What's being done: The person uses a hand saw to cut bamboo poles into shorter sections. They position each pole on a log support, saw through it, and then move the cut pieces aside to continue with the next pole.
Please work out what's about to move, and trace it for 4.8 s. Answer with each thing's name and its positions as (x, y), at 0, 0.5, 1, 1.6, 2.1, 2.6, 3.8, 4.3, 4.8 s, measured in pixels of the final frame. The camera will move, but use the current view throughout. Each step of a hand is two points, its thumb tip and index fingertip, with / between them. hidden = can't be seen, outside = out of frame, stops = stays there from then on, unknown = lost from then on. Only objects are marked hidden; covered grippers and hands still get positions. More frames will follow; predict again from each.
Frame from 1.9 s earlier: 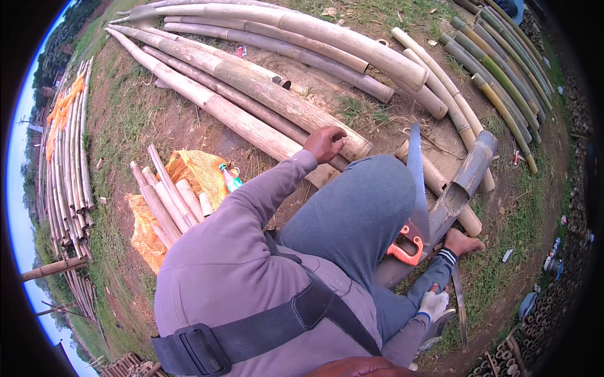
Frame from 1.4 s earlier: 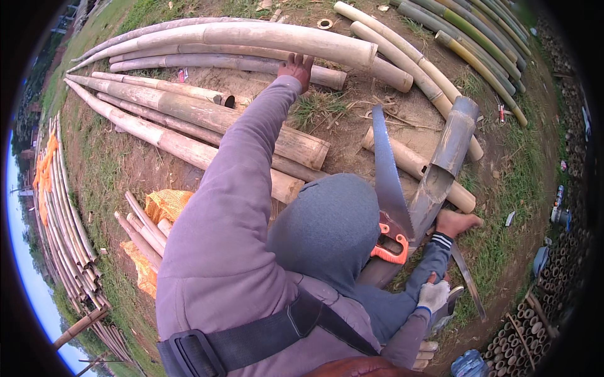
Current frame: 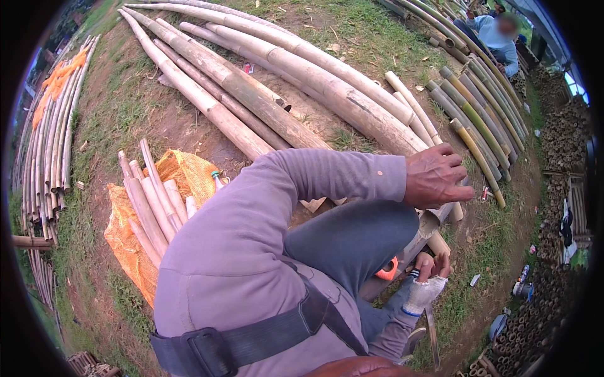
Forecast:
long pale bamboo pole: (335, 94) (366, 170) (390, 157) (372, 140) outside (443, 39) (377, 163) (367, 150) (370, 160)
hand saw with orange handle: (390, 267) (390, 267) (390, 267) (390, 267) (390, 267) (402, 233) (394, 223) (429, 268) (415, 295)
left hand: (441, 200)/(459, 193) (463, 262)/(494, 235) (359, 115)/(362, 124) (335, 93)/(353, 99) unknown
right hand: (427, 260)/(443, 252) (479, 273)/(486, 260) (477, 328)/(477, 315) (449, 294)/(447, 292) (400, 298)/(411, 301) (357, 265)/(362, 258) (347, 256)/(352, 251) (388, 295)/(398, 295) (387, 358)/(398, 353)

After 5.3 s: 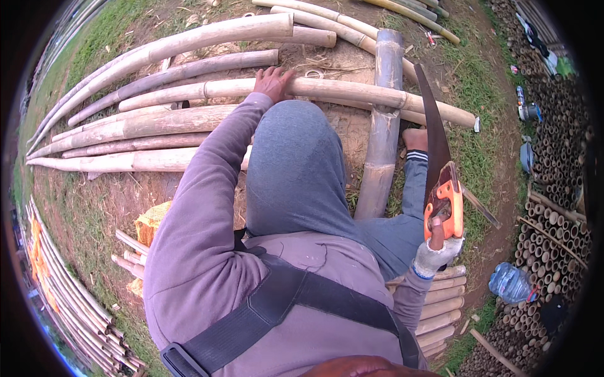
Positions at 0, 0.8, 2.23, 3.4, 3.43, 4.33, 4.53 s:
long pale bamboo pole: (293, 87) (310, 86) (279, 79) (334, 92) (334, 92) (333, 92) (329, 88)
hand saw with orange handle: (439, 156) (457, 169) (447, 171) (487, 127) (486, 128) (473, 126) (471, 116)
left hand: (291, 101)/(294, 71) (298, 102)/(300, 71) (303, 106)/(301, 102) (421, 108)/(402, 98) (421, 108)/(402, 98) (422, 106)/(404, 96) (411, 95)/(402, 84)
right hand: (437, 221)/(450, 209) (423, 199)/(426, 200) (425, 172)/(432, 163) (431, 181)/(436, 174) (432, 183)/(436, 175) (431, 186)/(439, 178) (433, 159)/(443, 150)

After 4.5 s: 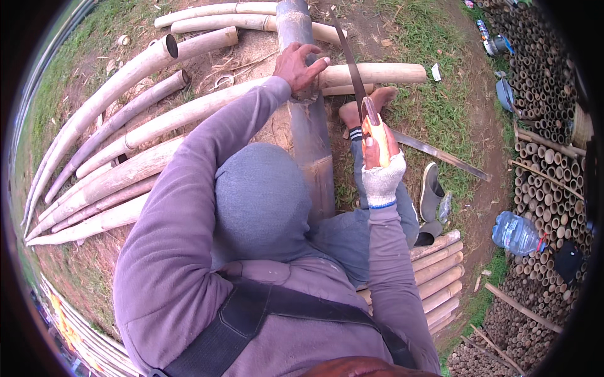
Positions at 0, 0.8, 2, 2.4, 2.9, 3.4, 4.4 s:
long pale bamboo pole: (231, 95) (202, 106) (219, 98) stops
hand saw with orange handle: (361, 92) (367, 87) (367, 105) (365, 92) (364, 115) (369, 143) (372, 154)
left hand: (329, 66)/(318, 55) (264, 97)/(261, 82) (275, 98)/(270, 81) stops
right hand: (370, 139)/(384, 124) (388, 131)/(387, 124) (376, 158)/(389, 143) (374, 148)/(386, 135) (373, 175)/(388, 159) (377, 200)/(388, 182) (380, 209)/(391, 190)

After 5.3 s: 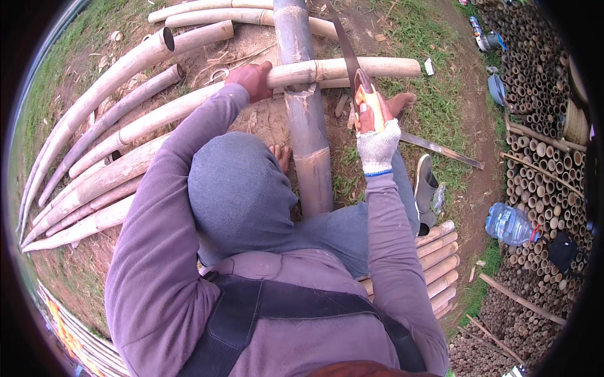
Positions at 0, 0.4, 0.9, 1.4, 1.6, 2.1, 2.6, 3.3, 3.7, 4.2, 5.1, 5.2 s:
hand saw with orange handle: (355, 74) (358, 94) (362, 112) (352, 70) (352, 69) (358, 92) (374, 134) (357, 70) (370, 135) (373, 145) (351, 72) (360, 105)
right hand: (365, 115)/(374, 103) (370, 141)/(380, 128) (375, 165)/(383, 151) (360, 101)/(368, 92) (360, 111)/(368, 101) (383, 142)/(386, 135) (389, 187)/(394, 187) (371, 113)/(374, 118) (385, 186)/(388, 191) (384, 195)/(385, 202) (365, 109)/(374, 115) (376, 155)/(379, 158)

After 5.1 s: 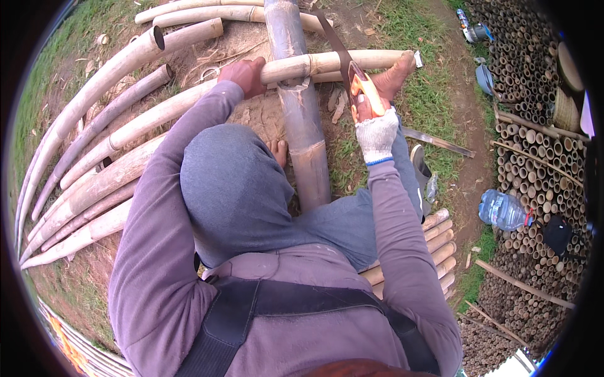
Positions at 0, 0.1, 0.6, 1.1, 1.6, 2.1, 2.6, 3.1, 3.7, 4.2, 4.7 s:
long pale bamboo pole: (210, 89) (208, 90) (199, 95) (213, 88) (210, 87) (206, 90) (188, 95) (211, 83) (213, 83) (205, 84) (194, 90)
hand saw with orange handle: (347, 66) (357, 99) (367, 124) (365, 122) (366, 129) (361, 122) (358, 114) (359, 113) (352, 70) stops
right hand: (362, 103)/(370, 109) (374, 148)/(377, 151) (379, 180)/(383, 182) (379, 178)/(382, 180) (379, 185)/(381, 190) (371, 176)/(374, 179) (368, 167)/(371, 171) (371, 170)/(375, 168) (363, 112)/(371, 115) (360, 110)/(367, 117) (356, 108)/(365, 117)

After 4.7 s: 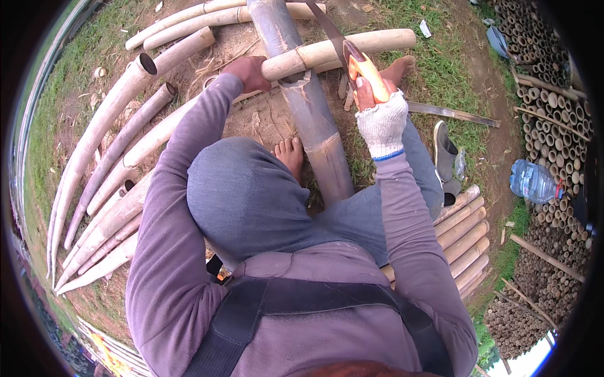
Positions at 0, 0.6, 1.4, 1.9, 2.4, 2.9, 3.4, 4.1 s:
long pale bamboo pole: (193, 107) (177, 121) (207, 102) (205, 102) (194, 107) (190, 106) (191, 107) (188, 112)
hand saw with orange handle: (343, 49) (347, 75) (362, 105) (360, 101) (358, 103) (361, 106) (402, 68) (451, 159)
left hand: (266, 88)/(265, 69) (262, 90)/(263, 74) (260, 87)/(253, 71) (258, 85)/(254, 68) (259, 87)/(255, 68) (260, 89)/(254, 68) stops
right hand: (359, 92)/(371, 99) (369, 125)/(378, 125) (383, 162)/(390, 162) (376, 155)/(384, 154) (373, 157)/(384, 159) (366, 153)/(374, 152) (412, 115)/(418, 116) (445, 170)/(449, 173)

